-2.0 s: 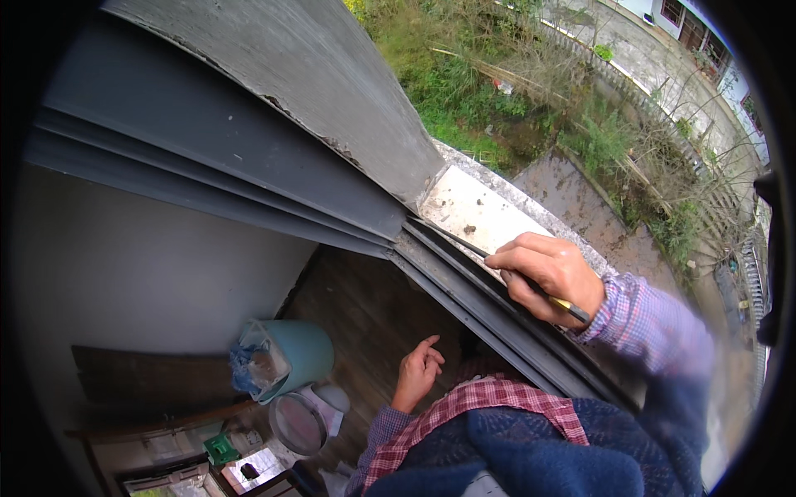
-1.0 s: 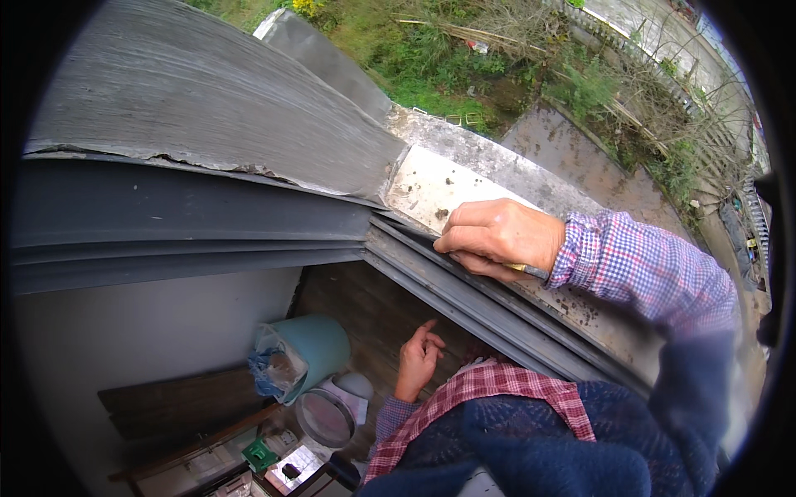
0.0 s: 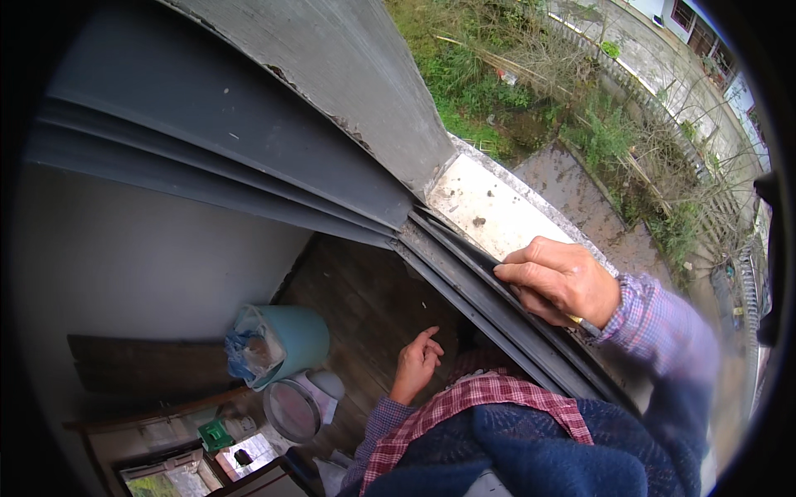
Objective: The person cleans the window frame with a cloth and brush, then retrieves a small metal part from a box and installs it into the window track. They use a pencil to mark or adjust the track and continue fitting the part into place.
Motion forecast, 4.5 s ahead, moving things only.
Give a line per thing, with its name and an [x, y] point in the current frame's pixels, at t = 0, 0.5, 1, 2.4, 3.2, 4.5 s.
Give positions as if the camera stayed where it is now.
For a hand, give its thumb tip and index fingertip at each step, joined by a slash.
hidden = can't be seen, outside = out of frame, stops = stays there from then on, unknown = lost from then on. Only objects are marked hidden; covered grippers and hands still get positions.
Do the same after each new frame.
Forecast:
thin black brush with yellow band: [520, 281] [502, 292] [495, 278] [506, 284] [505, 265] [513, 270]
right hand: [520, 293]/[508, 275] [502, 308]/[482, 281] [494, 290]/[476, 270] [508, 293]/[492, 275] [510, 267]/[496, 259] [514, 277]/[500, 262]

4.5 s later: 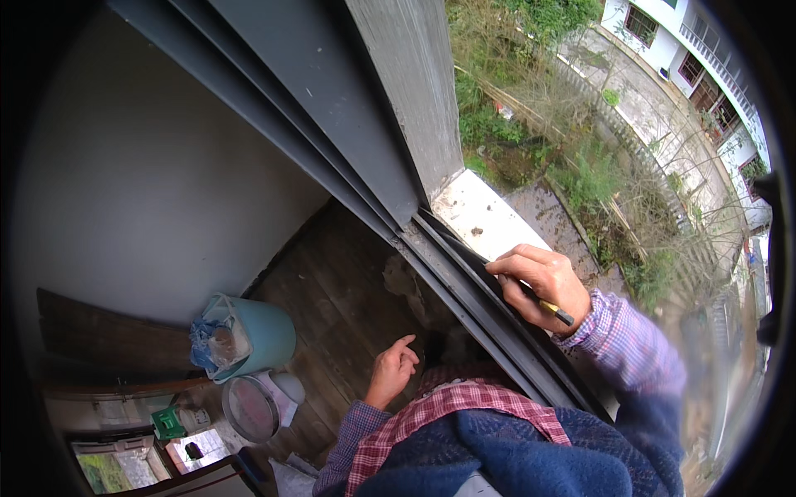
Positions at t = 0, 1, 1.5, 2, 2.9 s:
thin black brush with yellow band: [506, 276] [501, 286] [507, 277] [488, 278] [499, 323]
left hand: [406, 358]/[414, 337] [361, 326]/[342, 296] [318, 65]/[164, 44] [290, 78]/[175, 55] [282, 77]/[174, 54]
right hand: [506, 283]/[496, 268] [501, 289]/[487, 272] [505, 284]/[495, 269] [483, 284]/[472, 265] [511, 333]/[497, 317]

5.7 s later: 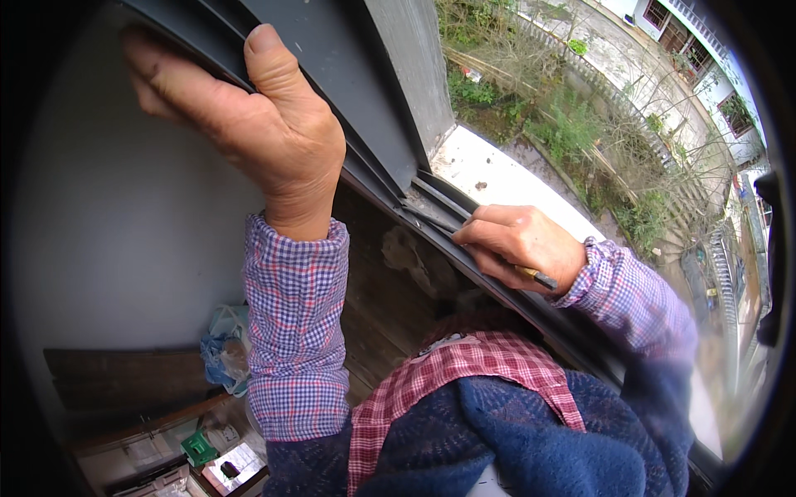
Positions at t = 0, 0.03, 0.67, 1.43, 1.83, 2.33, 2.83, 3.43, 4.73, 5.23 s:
thin black brush with yellow band: [479, 244] [483, 245] [544, 235] [382, 334] [373, 338] [373, 335] [408, 333] [405, 342] [527, 244] [493, 231]
left hand: [281, 14]/[154, 5] [279, 14]/[153, 6] [315, 160]/[254, 140] [348, 327]/[365, 332] [345, 330]/[359, 336] [346, 324]/[358, 329] [377, 319]/[385, 323] [373, 312]/[388, 326] [448, 274]/[444, 274] [463, 271]/[455, 275]
right hand: [489, 256]/[479, 245] [490, 256]/[479, 245] [541, 238]/[525, 231] [467, 244]/[448, 220] [445, 226]/[441, 217] [522, 147]/[508, 144] [536, 208]/[527, 200] [465, 217]/[439, 195] [557, 277]/[533, 234] [510, 265]/[487, 219]

